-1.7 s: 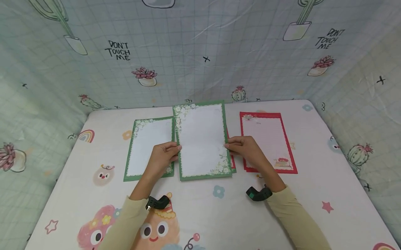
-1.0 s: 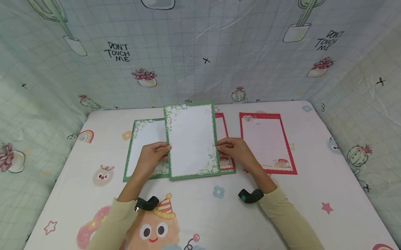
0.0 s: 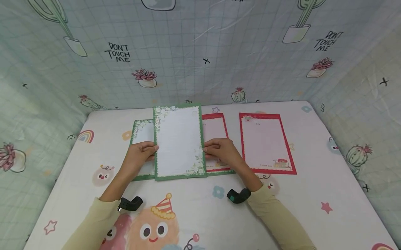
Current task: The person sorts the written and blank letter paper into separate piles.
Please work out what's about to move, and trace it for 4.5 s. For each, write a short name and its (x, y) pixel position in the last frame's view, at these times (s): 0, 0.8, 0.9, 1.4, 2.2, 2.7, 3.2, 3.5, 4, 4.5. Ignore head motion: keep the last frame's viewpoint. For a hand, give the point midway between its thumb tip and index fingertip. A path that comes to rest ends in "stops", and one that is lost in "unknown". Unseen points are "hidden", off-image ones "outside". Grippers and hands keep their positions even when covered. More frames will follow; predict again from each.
green-bordered letter paper: (179, 142) (162, 144) (160, 144) (157, 145) (150, 149) stops
left hand: (155, 146) (138, 148) (136, 148) (132, 149) (126, 152) (128, 152) (129, 151) (129, 151) (129, 147) (155, 147)
right hand: (202, 149) (185, 150) (183, 150) (179, 149) (170, 151) (171, 151) (171, 149) (172, 149) (188, 143) (223, 139)

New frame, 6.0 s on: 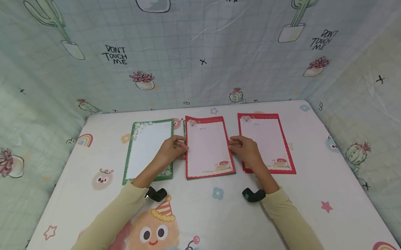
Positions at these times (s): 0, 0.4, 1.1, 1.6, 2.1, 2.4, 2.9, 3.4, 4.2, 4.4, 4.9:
red-bordered letter paper: (209, 146) (202, 148) (205, 149) (206, 147) (208, 147) (208, 145) (207, 142) (211, 141) (223, 140) (226, 140) (233, 142)
left hand: (186, 144) (186, 145) (182, 141) (187, 147) (188, 149) (187, 148) (185, 142) (188, 142) (200, 141) (203, 142) (209, 143)
right hand: (229, 142) (225, 144) (226, 145) (226, 143) (229, 140) (228, 140) (228, 140) (232, 139) (245, 140) (247, 140) (255, 141)

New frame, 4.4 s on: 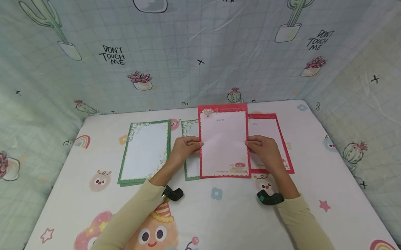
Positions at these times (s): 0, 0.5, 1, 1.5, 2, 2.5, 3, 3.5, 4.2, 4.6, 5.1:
red-bordered letter paper: (224, 140) (231, 142) (239, 141) (248, 141) (253, 142) (259, 142) (265, 142) (269, 136) (266, 137) (264, 138) (263, 140)
left hand: (201, 142) (208, 144) (214, 143) (222, 143) (229, 143) (234, 143) (240, 142) (244, 138) (243, 136) stops
right hand: (245, 140) (254, 141) (260, 139) (270, 140) (276, 141) (282, 141) (287, 142) (292, 136) (288, 136) stops

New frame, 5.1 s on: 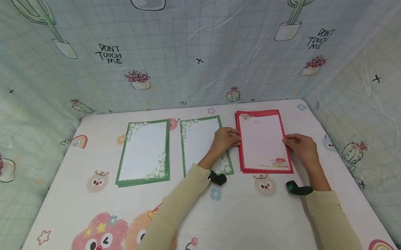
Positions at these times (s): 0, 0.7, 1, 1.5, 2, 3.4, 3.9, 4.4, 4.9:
left hand: (240, 136) (238, 137) (234, 138) (217, 138) (196, 142) (177, 142) (179, 142) stops
right hand: (285, 138) (284, 139) (284, 140) (277, 139) (261, 143) (228, 145) (225, 145) stops

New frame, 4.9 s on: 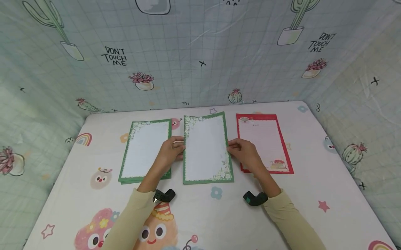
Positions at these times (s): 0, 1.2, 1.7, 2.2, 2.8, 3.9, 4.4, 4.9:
green-bordered letter paper: (207, 148) (196, 144) (188, 146) (179, 146) (170, 146) (152, 146) (148, 148) (148, 149)
left hand: (183, 143) (170, 144) (163, 145) (153, 147) (145, 147) (125, 144) stops
right hand: (226, 147) (217, 145) (209, 146) (199, 147) (191, 147) (172, 145) (169, 148) (167, 150)

